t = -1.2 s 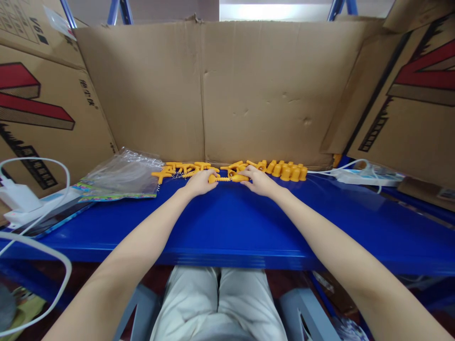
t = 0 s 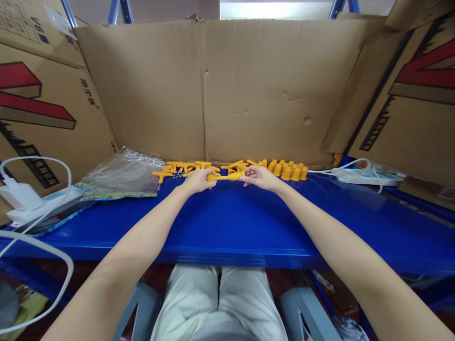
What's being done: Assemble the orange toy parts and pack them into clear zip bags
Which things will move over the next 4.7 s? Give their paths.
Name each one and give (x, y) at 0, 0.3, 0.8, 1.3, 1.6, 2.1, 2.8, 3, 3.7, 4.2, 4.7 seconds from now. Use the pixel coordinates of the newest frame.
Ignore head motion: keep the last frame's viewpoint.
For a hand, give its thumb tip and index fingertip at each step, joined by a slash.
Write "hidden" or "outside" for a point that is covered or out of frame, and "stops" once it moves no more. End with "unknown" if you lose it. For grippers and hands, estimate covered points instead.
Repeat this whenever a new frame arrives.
right hand: (239, 177)/(242, 176) (241, 165)/(244, 183) (240, 168)/(244, 183) (241, 173)/(239, 175) (240, 171)/(243, 181) (239, 172)/(239, 178) (237, 172)/(241, 182) (237, 180)/(237, 176) (237, 173)/(242, 184) (238, 169)/(240, 182) (240, 168)/(241, 180)

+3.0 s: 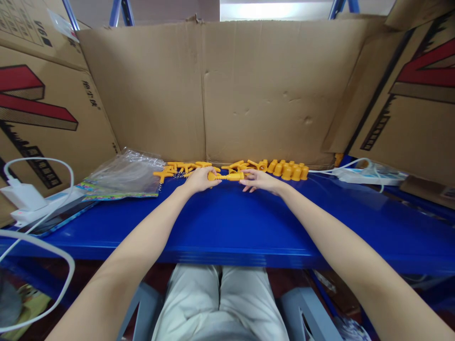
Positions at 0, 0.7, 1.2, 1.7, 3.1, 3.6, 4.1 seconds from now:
orange T-handle corkscrew: (215, 176) (217, 177) (217, 176) (218, 175) (231, 152) (230, 161) (234, 163)
orange bell-shaped sleeve: (236, 176) (236, 177) (237, 177) (238, 176) (239, 161) (233, 172) (233, 173)
left hand: (221, 181)/(216, 176) (222, 183)/(215, 177) (222, 183)/(215, 174) (222, 181)/(216, 171) (216, 173)/(215, 160) (217, 175)/(217, 165) (204, 181)/(203, 169)
right hand: (238, 180)/(238, 176) (237, 173)/(243, 184) (239, 170)/(240, 182) (241, 168)/(241, 180) (238, 161)/(235, 156) (237, 172)/(235, 165) (239, 172)/(235, 163)

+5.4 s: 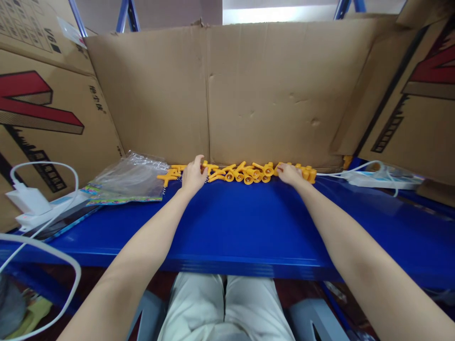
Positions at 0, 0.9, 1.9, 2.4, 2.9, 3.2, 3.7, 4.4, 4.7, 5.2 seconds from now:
orange T-handle corkscrew: (202, 168) (214, 176) (219, 179) (220, 183) (219, 179) (218, 179) (219, 180) (220, 181) stops
orange bell-shaped sleeve: (278, 170) (279, 169) (272, 153) (255, 172) (246, 179) (246, 179) (249, 177) (245, 181) (242, 183) (240, 184)
left hand: (205, 167)/(204, 157) (215, 171)/(214, 167) (215, 175)/(219, 172) (214, 187)/(216, 181) (215, 184)/(215, 178) (214, 183)/(214, 178) (213, 184)/(214, 178) (215, 185)/(216, 178) (218, 187)/(220, 183) (218, 187)/(218, 183)
right hand: (278, 168)/(275, 167) (275, 176)/(272, 174) (267, 154)/(272, 152) (256, 177)/(253, 172) (244, 184)/(238, 177) (245, 183)/(239, 176) (247, 181)/(241, 173) (245, 184)/(237, 177) (240, 188)/(233, 177) (241, 183)/(241, 184)

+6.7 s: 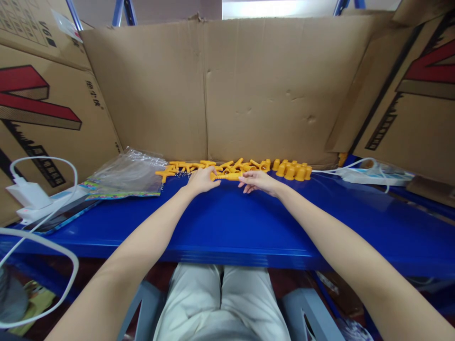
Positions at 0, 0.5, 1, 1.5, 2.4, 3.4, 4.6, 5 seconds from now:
orange T-handle corkscrew: (217, 176) (217, 177) (217, 177) (218, 176) (239, 153) hidden hidden hidden
orange bell-shaped sleeve: (235, 176) (235, 177) (236, 177) (236, 176) (249, 160) hidden hidden hidden
left hand: (220, 181)/(215, 174) (221, 181)/(215, 175) (221, 181)/(215, 174) (223, 181)/(217, 173) (218, 179)/(218, 172) (219, 182)/(220, 184) (219, 182)/(219, 184) (191, 175)/(189, 170)
right hand: (236, 179)/(238, 180) (236, 174)/(240, 185) (236, 179)/(236, 178) (238, 174)/(237, 177) (248, 164)/(241, 156) (270, 162)/(266, 156) (270, 174)/(268, 170) (272, 177)/(272, 171)

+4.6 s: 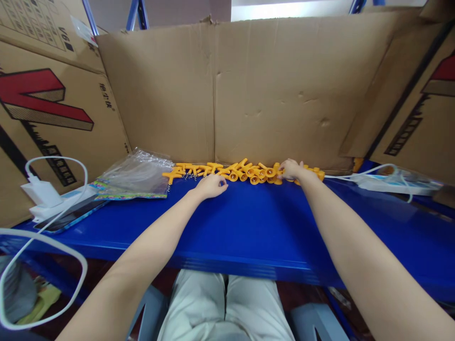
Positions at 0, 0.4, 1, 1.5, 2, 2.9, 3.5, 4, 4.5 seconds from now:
orange T-handle corkscrew: (171, 177) (171, 177) (172, 174) (174, 158) (191, 158) (212, 173) (221, 181) (226, 181) (226, 182)
orange bell-shaped sleeve: (280, 176) (282, 179) (283, 181) (284, 181) (282, 165) (248, 183) stops
left hand: (226, 185)/(226, 187) (197, 178)/(196, 172) (177, 181)/(172, 172) (177, 163)/(169, 155) (196, 158)/(190, 153) (214, 169)/(219, 163) (224, 178)/(224, 168) (225, 184)/(229, 178) (224, 186)/(226, 183)
right hand: (279, 178)/(277, 174) (281, 181)/(280, 175) (281, 183)/(281, 178) (283, 183)/(282, 180) (281, 168)/(284, 162) (244, 188)/(244, 183) (243, 186)/(243, 182) (244, 186)/(243, 181) (243, 187)/(239, 181)

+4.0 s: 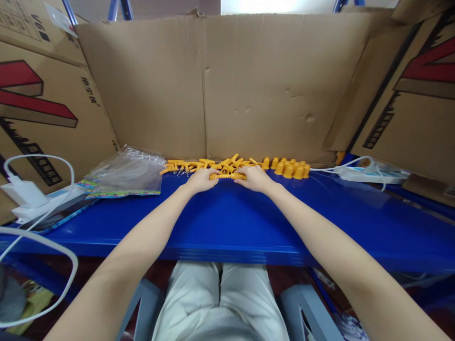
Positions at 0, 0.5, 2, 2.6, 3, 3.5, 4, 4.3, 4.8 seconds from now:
orange T-handle corkscrew: (218, 176) (217, 177) (215, 175) (213, 175) (214, 175) (214, 175) (238, 142) (239, 153) (229, 158)
orange bell-shaped sleeve: (239, 176) (238, 178) (235, 175) (233, 174) (233, 174) (233, 175) (259, 147) (250, 157) hidden
left hand: (216, 180)/(220, 174) (216, 181)/(217, 179) (218, 181)/(215, 175) (219, 180)/(213, 175) (220, 180)/(214, 175) (220, 180)/(214, 175) (214, 172)/(214, 163) (215, 175)/(216, 175) (216, 177)/(217, 178)
right hand: (235, 180)/(235, 176) (234, 181)/(230, 177) (237, 168)/(240, 179) (237, 177)/(235, 171) (236, 175)/(234, 171) (237, 175)/(236, 172) (256, 152)/(261, 142) (252, 160)/(246, 153) (237, 166)/(228, 163)

